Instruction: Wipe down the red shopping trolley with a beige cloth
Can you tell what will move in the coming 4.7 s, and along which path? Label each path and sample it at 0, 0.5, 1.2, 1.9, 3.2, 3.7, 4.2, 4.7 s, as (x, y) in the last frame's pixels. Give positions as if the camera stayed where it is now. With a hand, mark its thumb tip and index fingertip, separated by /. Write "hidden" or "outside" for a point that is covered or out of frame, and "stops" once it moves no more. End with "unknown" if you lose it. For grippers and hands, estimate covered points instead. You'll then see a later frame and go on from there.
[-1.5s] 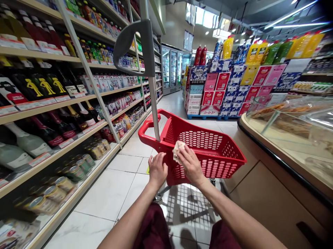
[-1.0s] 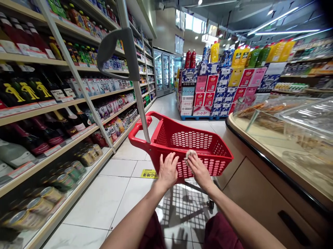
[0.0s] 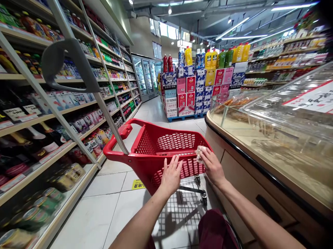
beige cloth: (201, 153) (209, 157) (204, 155) (194, 154) (179, 156) (182, 158) (136, 157) (109, 116)
left hand: (178, 176)/(183, 163) (168, 170)/(170, 156) (161, 173)/(162, 157) (162, 173)/(163, 158) (162, 174)/(164, 159) (146, 174)/(146, 158) (119, 174)/(121, 156) (128, 174)/(130, 157)
right hand: (204, 167)/(198, 159) (214, 166)/(208, 156) (199, 158)/(193, 151) (196, 160)/(189, 152) (190, 164)/(182, 154) (186, 165)/(176, 155) (144, 167)/(135, 158) (123, 140)/(108, 134)

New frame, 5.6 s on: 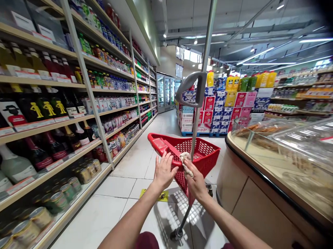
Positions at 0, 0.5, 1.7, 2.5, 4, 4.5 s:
red shopping trolley: (188, 159) (188, 163) (177, 160) (180, 163) (183, 161) (185, 161)
beige cloth: (186, 163) (208, 162) (184, 151) (188, 154) (191, 152) (208, 161)
left hand: (176, 168)/(174, 157) (179, 157)/(178, 148) (184, 156)/(184, 148) (185, 156)/(186, 150) (192, 157)/(191, 150) (207, 162)/(208, 157)
right hand: (188, 172)/(182, 160) (210, 167)/(202, 157) (198, 159)/(195, 151) (203, 161)/(201, 151) (208, 163)/(205, 154) (219, 159)/(219, 147)

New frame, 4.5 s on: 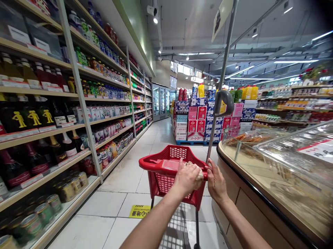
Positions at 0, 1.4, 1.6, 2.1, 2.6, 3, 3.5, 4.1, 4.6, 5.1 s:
beige cloth: (198, 174) (170, 162) (186, 165) (171, 163) (174, 164) (179, 165) (168, 162) (192, 166) (167, 163) (182, 167)
left hand: (197, 175)/(198, 169) (180, 166)/(180, 161) (188, 169)/(190, 164) (180, 165)/(183, 162) (177, 167)/(178, 162) (179, 169)/(181, 164) (168, 167)/(171, 162) (192, 170)/(194, 166) (180, 165)/(182, 162) (182, 169)/(183, 164)
right hand: (208, 171)/(208, 159) (205, 171)/(205, 158) (206, 169)/(206, 156) (203, 171)/(204, 159) (197, 169)/(198, 157) (195, 170)/(196, 159) (196, 173)/(195, 161) (202, 174)/(203, 161) stops

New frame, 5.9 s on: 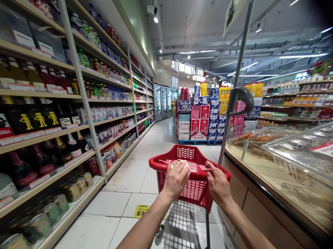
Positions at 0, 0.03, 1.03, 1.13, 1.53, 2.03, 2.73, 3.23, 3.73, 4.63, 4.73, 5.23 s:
red shopping trolley: (186, 174) (186, 174) (188, 175) (188, 174) (189, 174) (189, 174) (190, 176) (176, 180) (173, 182) (178, 192) stops
beige cloth: (180, 165) (179, 165) (201, 168) (181, 161) (177, 161) (189, 165) (180, 169) (190, 182) (198, 187) (141, 193) (143, 191) (156, 189)
left hand: (181, 171)/(184, 166) (181, 169)/(183, 165) (203, 173)/(205, 167) (195, 166)/(197, 163) (190, 165)/(192, 161) (189, 169)/(191, 164) (188, 176)/(187, 173) (196, 186)/(197, 183) (195, 190)/(197, 185) (149, 195)/(151, 188) (148, 195)/(150, 188) (151, 192)/(154, 187)
right hand: (209, 174)/(206, 162) (209, 174)/(206, 162) (214, 178)/(212, 164) (216, 178)/(214, 164) (220, 177)/(218, 164) (210, 174)/(207, 163) (216, 171)/(213, 164) (206, 179)/(199, 171) (217, 188)/(210, 185) (210, 193)/(207, 184) (209, 195)/(206, 185) (211, 197)/(205, 188)

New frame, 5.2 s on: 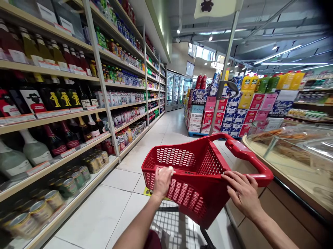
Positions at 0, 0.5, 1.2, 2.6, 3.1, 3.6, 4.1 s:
red shopping trolley: (193, 174) (191, 174) (186, 174) (192, 178) (190, 179) (193, 180) (194, 181)
beige cloth: (169, 171) (215, 179) (220, 195) (251, 187) (223, 182) (193, 197) (155, 187)
left hand: (164, 173)/(167, 169) (212, 175)/(215, 170) (177, 184)/(181, 169) (181, 194)/(185, 173) (171, 192)/(173, 173) (158, 188)/(163, 173) (142, 185)/(148, 174)
right hand: (229, 185)/(222, 176) (222, 188)/(221, 174) (225, 201)/(215, 192) (243, 206)/(236, 194) (222, 200)/(213, 191) (196, 207)/(189, 201) (155, 200)/(151, 195)

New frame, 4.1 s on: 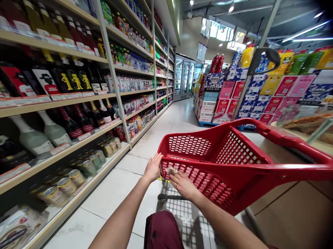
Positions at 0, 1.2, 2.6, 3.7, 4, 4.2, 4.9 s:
red shopping trolley: (216, 166) (216, 165) (216, 162) (212, 158) (212, 159) (212, 159) (209, 155)
beige cloth: (171, 171) (202, 184) (214, 172) (238, 161) (247, 172) (252, 179) (313, 156)
left hand: (158, 167)/(164, 157) (179, 175)/(184, 158) (209, 170)/(211, 178) (193, 174)/(196, 156) (194, 173)/(197, 156) (193, 172)/(197, 155) (193, 167)/(198, 154)
right hand: (172, 183)/(167, 178) (202, 190)/(194, 185) (214, 178)/(214, 164) (238, 178)/(233, 173) (248, 187)/(241, 182) (250, 189)/(242, 185) (292, 173)/(287, 164)

